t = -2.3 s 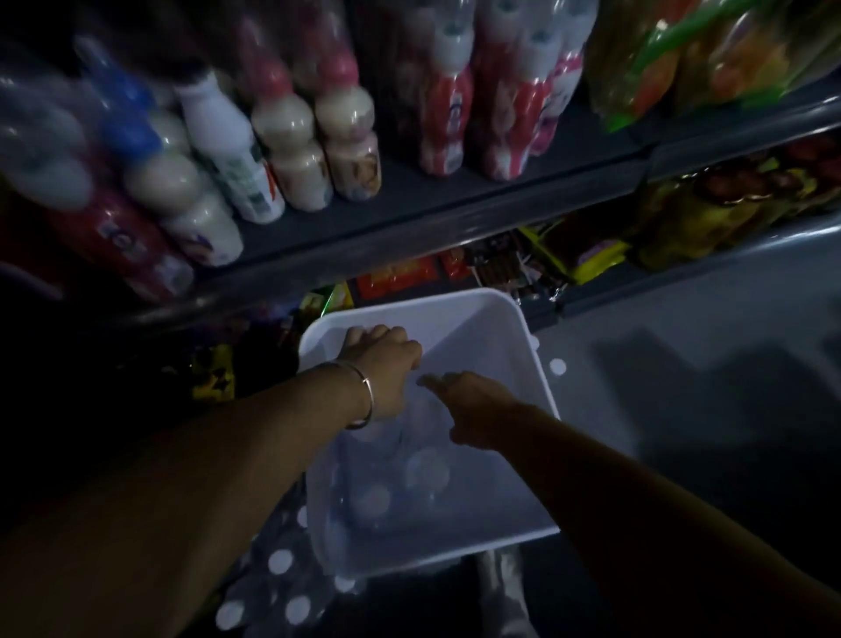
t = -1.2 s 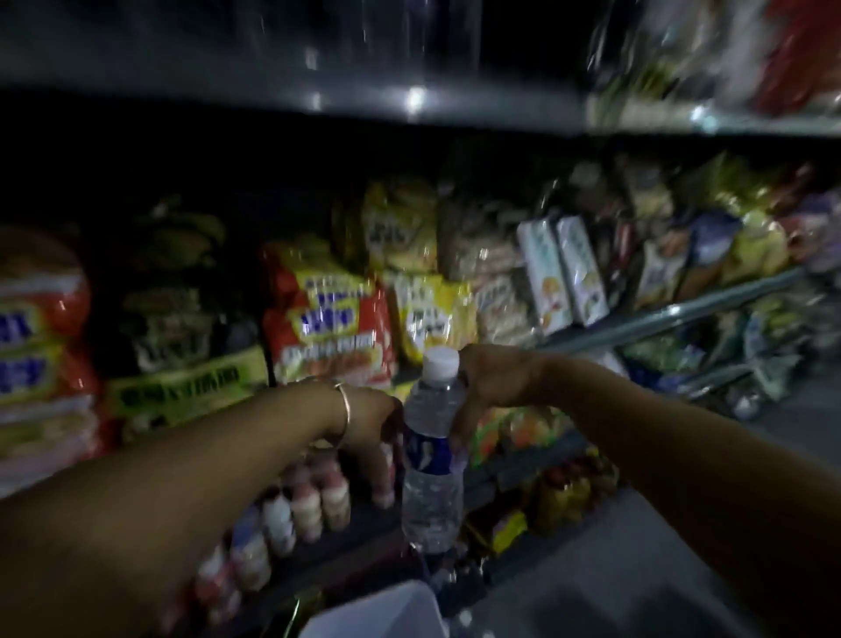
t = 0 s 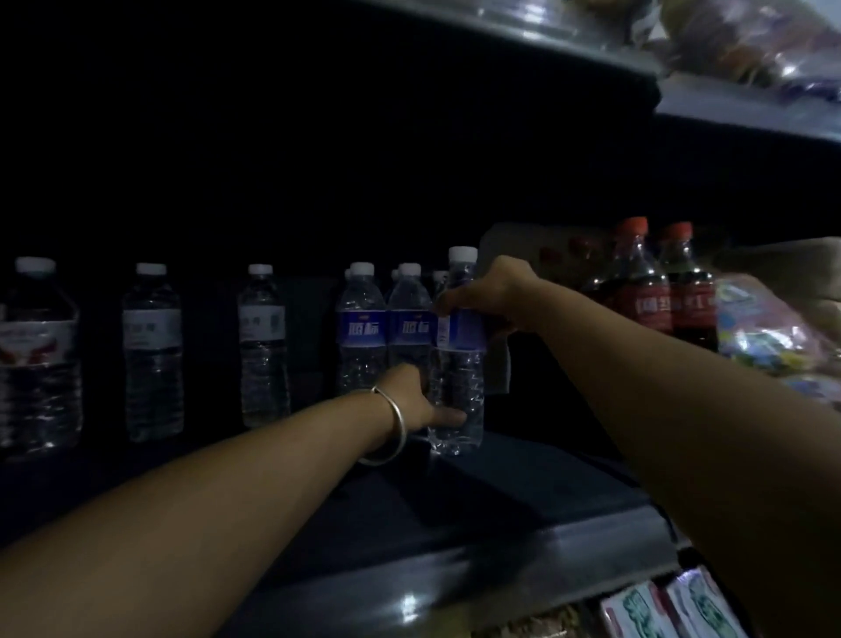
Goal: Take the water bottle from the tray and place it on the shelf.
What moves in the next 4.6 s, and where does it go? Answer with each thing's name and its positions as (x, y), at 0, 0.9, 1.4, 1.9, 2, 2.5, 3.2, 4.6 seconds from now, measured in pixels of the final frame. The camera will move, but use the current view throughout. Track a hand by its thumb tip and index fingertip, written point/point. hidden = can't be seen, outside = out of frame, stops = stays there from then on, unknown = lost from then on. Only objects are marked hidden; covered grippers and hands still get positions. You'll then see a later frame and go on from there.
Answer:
blue-label water bottle: (459, 351) (482, 348) (469, 347) (452, 347) (452, 347) (441, 355) stops
left hand: (473, 417)/(442, 404) (461, 402)/(441, 399) (453, 400)/(436, 400) (431, 409)/(437, 405) (432, 412)/(437, 407) (443, 410)/(446, 403) outside unknown
right hand: (430, 311)/(469, 302) (451, 315)/(470, 310) (450, 353)/(463, 338) (433, 350)/(458, 327) (433, 350)/(457, 328) (471, 343)/(474, 345) outside unknown

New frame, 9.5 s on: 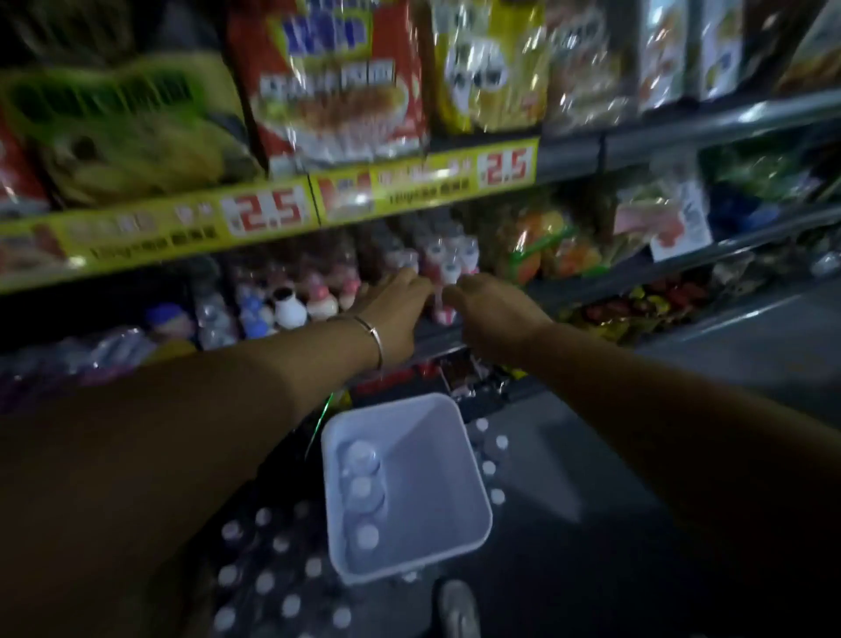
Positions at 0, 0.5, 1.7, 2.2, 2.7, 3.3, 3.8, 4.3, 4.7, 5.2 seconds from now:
blue-label water bottle: (361, 459) (361, 459) (419, 333) hidden hidden outside outside outside outside outside
left hand: (413, 330)/(426, 298) (356, 448)/(371, 428) (381, 360)/(390, 330) unknown
right hand: (466, 316)/(444, 292) (379, 474)/(364, 432) (430, 335)/(415, 286) unknown

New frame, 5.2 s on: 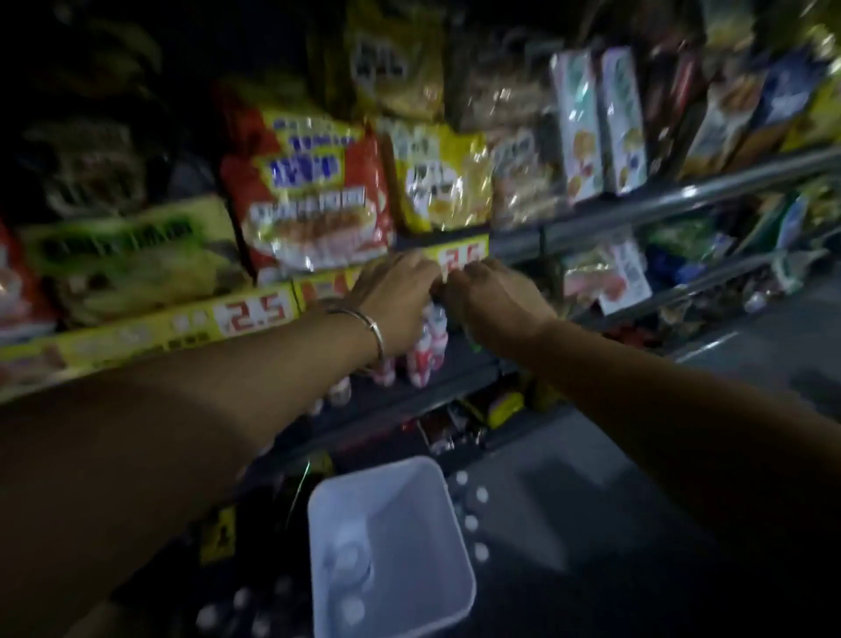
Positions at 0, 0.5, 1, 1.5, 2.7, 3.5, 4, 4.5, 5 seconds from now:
blue-label water bottle: (348, 560) (348, 560) (350, 553) (383, 469) outside outside outside outside outside
left hand: (415, 307)/(434, 284) (355, 523)/(375, 500) (349, 523)/(362, 501) (373, 435)/(373, 431) outside outside outside outside outside
right hand: (465, 299)/(452, 275) (382, 568)/(363, 523) (356, 579)/(344, 536) (392, 482)/(378, 436) outside outside outside outside outside

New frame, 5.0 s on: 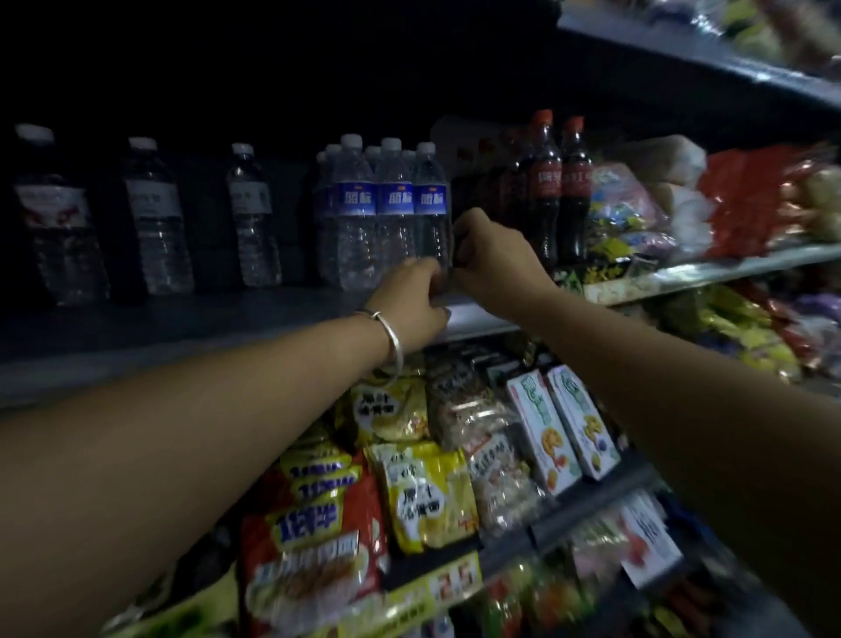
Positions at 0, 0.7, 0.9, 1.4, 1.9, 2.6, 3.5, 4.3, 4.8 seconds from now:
blue-label water bottle: outside outside outside outside outside (417, 486) (374, 208) stops
left hand: (445, 305)/(442, 287) outside outside outside outside (416, 546)/(429, 485) (383, 266)/(377, 252) (387, 266)/(367, 258) (372, 263)/(359, 254)
right hand: (449, 269)/(455, 233) outside outside outside outside (431, 426)/(422, 398) (352, 171)/(375, 178) (366, 221)/(380, 221) (370, 219)/(393, 222)

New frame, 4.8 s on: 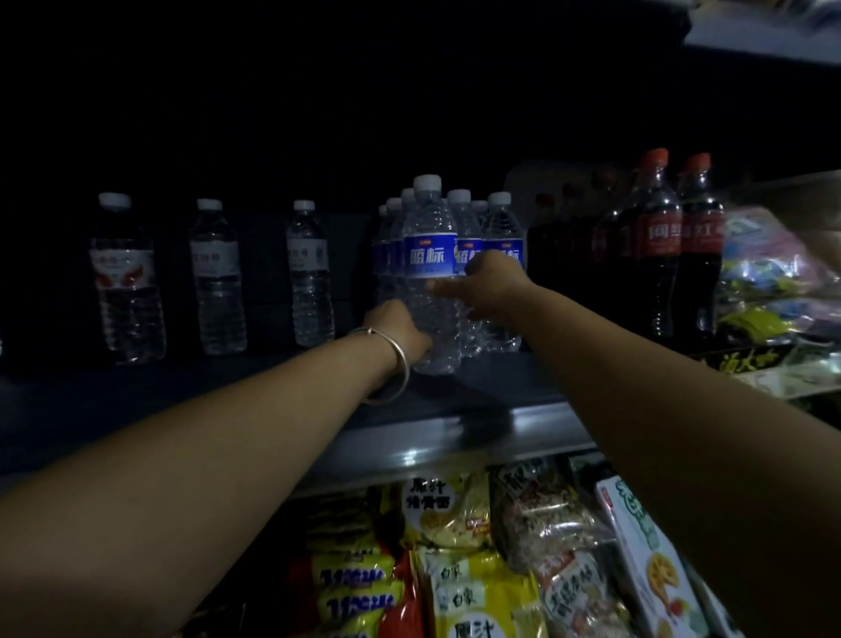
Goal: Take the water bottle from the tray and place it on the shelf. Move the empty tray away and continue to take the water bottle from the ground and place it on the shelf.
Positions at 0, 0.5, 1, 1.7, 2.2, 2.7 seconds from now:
blue-label water bottle: (431, 275) (400, 320) hidden hidden hidden hidden
left hand: (428, 338)/(415, 324) (449, 559)/(457, 505) outside outside outside outside
right hand: (428, 287)/(456, 289) (475, 561)/(510, 518) outside outside outside outside

